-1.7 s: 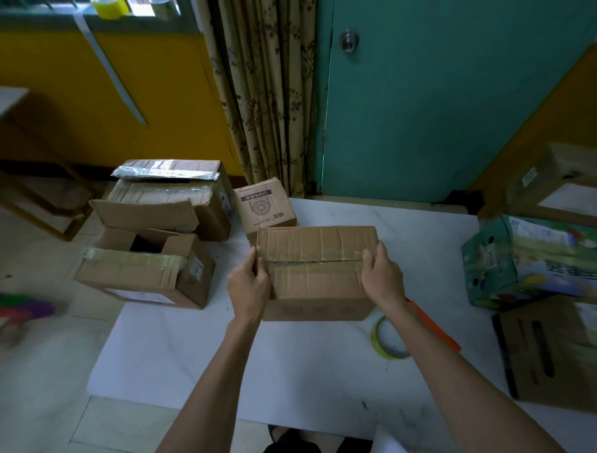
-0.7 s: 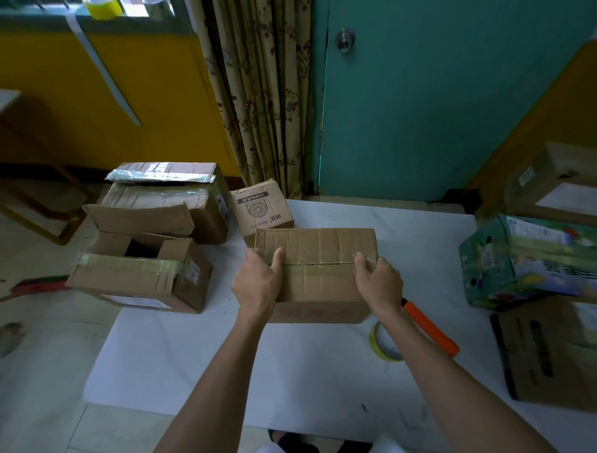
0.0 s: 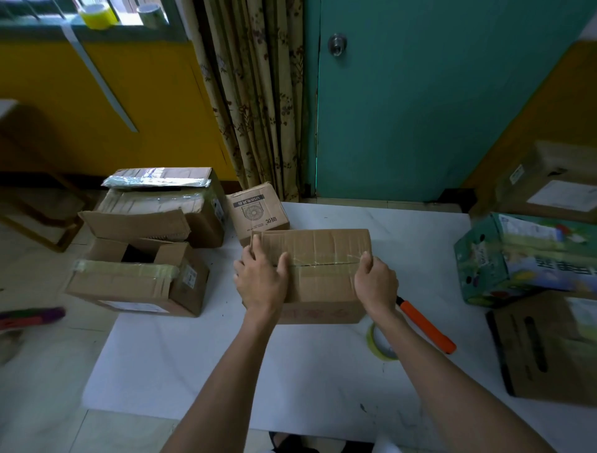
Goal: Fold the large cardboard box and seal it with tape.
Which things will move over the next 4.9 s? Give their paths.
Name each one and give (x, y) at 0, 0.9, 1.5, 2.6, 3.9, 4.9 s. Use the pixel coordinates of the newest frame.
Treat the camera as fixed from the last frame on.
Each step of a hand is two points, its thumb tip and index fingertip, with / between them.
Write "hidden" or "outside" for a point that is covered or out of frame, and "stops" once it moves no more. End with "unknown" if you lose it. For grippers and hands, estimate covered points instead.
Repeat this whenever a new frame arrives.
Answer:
large cardboard box with red lettering: (312, 275) (326, 264) (296, 270) (299, 270) (348, 261) outside
left hand: (285, 252)/(252, 235) (252, 267)/(266, 283) (281, 244)/(255, 244) (251, 229)/(251, 251) (291, 274)/(292, 293) outside
right hand: (367, 252)/(362, 275) (340, 245)/(338, 225) (307, 252)/(361, 239) (348, 237)/(341, 265) (407, 253)/(413, 248) outside

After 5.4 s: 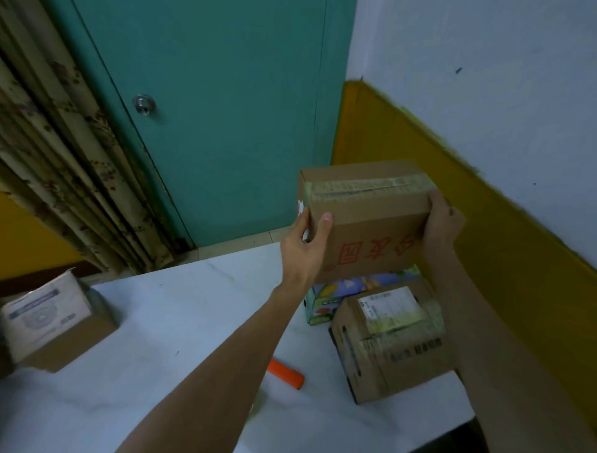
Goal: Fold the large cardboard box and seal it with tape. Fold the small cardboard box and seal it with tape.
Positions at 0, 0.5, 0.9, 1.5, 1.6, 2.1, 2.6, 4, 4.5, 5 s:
small cardboard box with white label: outside outside outside outside outside outside (78, 410) (167, 367) (168, 374) (156, 378)
left hand: (331, 213)/(319, 207) (307, 227)/(297, 219) (177, 314)/(181, 309) outside outside outside outside (18, 350)/(37, 356) (51, 387)/(47, 365) (102, 373)/(87, 345)
right hand: (428, 192)/(431, 209) (421, 195)/(437, 187) (253, 271)/(237, 271) (16, 365)/(27, 372) outside outside (12, 421)/(20, 430) (143, 296)/(153, 312) (157, 341)/(162, 323) (101, 373)/(124, 330)

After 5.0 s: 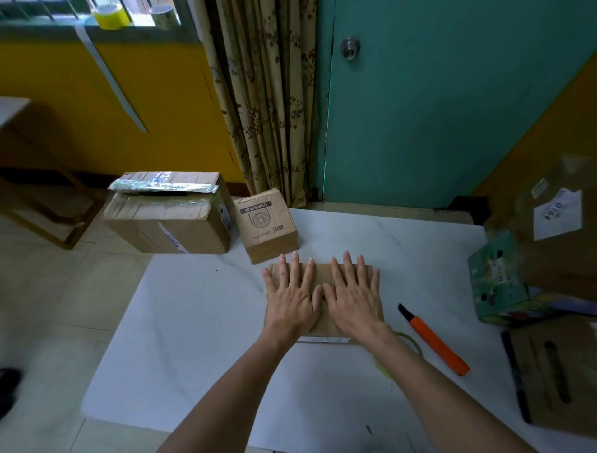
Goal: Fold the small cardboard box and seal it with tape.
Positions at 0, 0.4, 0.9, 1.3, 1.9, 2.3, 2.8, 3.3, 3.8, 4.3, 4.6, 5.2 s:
yellow-green tape roll: (398, 355) (398, 355) (398, 355) (398, 355) (398, 355) (398, 355) (401, 356) (388, 384) (380, 320) (360, 284) (357, 283) (355, 279)
left hand: (319, 283)/(307, 255) (305, 282)/(289, 258) (281, 274)/(271, 285) (283, 268)/(278, 287) (278, 263)/(279, 273) (285, 267)/(277, 277) (276, 299)/(280, 287) (385, 350)/(383, 338) (371, 282)/(375, 298) (349, 248)/(348, 252) (340, 252)/(345, 251) (335, 254)/(339, 256)
right hand: (327, 284)/(336, 255) (345, 277)/(374, 258) (359, 273)/(364, 290) (370, 270)/(357, 288) (374, 269)/(362, 277) (366, 272)/(359, 283) (378, 386)/(388, 374) (384, 396)/(391, 401) (376, 327)/(382, 331) (358, 296)/(364, 300) (354, 297)/(362, 302) (352, 296)/(365, 302)

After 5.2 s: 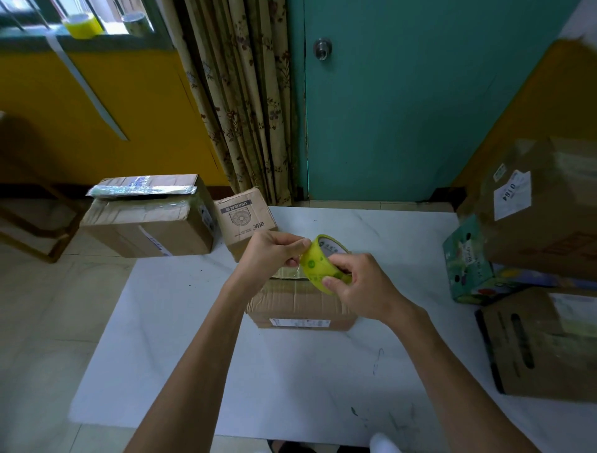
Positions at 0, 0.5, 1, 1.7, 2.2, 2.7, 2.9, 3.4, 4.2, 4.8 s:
yellow-green tape roll: (326, 264) (323, 266) (318, 252) (318, 261) (322, 253) (320, 259) (318, 264) (325, 261) (346, 267) (344, 269)
left hand: (306, 242)/(311, 245) (305, 242)/(308, 250) (292, 229)/(293, 237) (298, 241)/(301, 244) (286, 232)/(291, 236) (291, 230)/(279, 219) (280, 241)/(280, 232) (243, 228)/(243, 226) (215, 272)/(219, 278) (252, 282)/(256, 280)
right hand: (323, 280)/(335, 284) (317, 279)/(332, 285) (313, 268)/(323, 272) (313, 277)/(323, 279) (313, 258)/(323, 264) (303, 244)/(329, 268) (299, 252)/(326, 273) (299, 247)/(337, 263) (316, 252)/(353, 256) (315, 254)/(350, 260)

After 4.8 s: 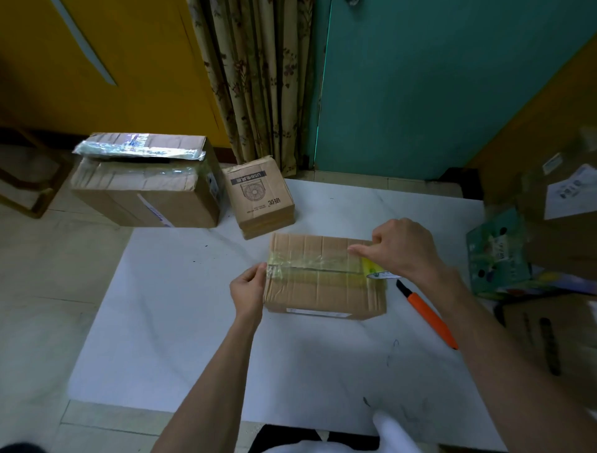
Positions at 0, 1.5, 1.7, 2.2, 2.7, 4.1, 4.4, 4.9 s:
small cardboard box with white label: (326, 277) (347, 283) (338, 280) (336, 280) (330, 272) (305, 260) (285, 266) (269, 268)
yellow-green tape roll: (382, 266) (422, 295) (420, 296) (411, 300) (406, 286) (354, 246) (322, 248) (350, 250)
left hand: (267, 266)/(271, 264) (323, 248)/(306, 219) (408, 335)/(419, 263) (397, 334)/(407, 265) (383, 320)/(390, 253) (284, 302)/(266, 224) (311, 305)/(299, 211) (291, 304)/(276, 227)
right hand: (347, 245)/(387, 255) (408, 251)/(425, 283) (406, 249)/(416, 281) (402, 254)/(408, 283) (401, 253)/(422, 281) (354, 206)/(366, 232) (308, 208)/(315, 228) (318, 214)/(356, 237)

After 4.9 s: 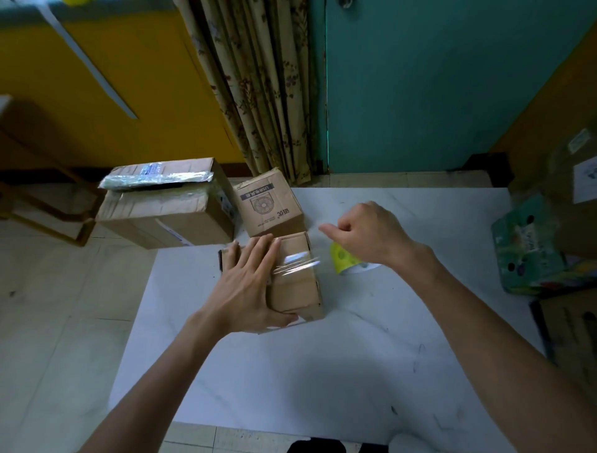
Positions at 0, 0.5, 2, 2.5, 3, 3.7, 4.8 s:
small cardboard box with white label: (272, 281) (274, 280) (330, 284) (329, 279) (334, 277) (320, 277) (322, 276)
yellow-green tape roll: (354, 257) (337, 276) (311, 274) (366, 268) (402, 282) (386, 282) (390, 258)
left hand: (300, 315)/(281, 239) (308, 321)/(303, 239) (306, 321)/(295, 241) (300, 318)/(298, 243) (302, 318)/(299, 242) (388, 312)/(384, 240) (309, 313)/(297, 240)
right hand: (320, 223)/(358, 242) (325, 244)/(345, 268) (291, 246)/(314, 272) (344, 231)/(371, 257) (392, 245)/(408, 274) (382, 247)/(388, 263) (374, 222)/(409, 245)

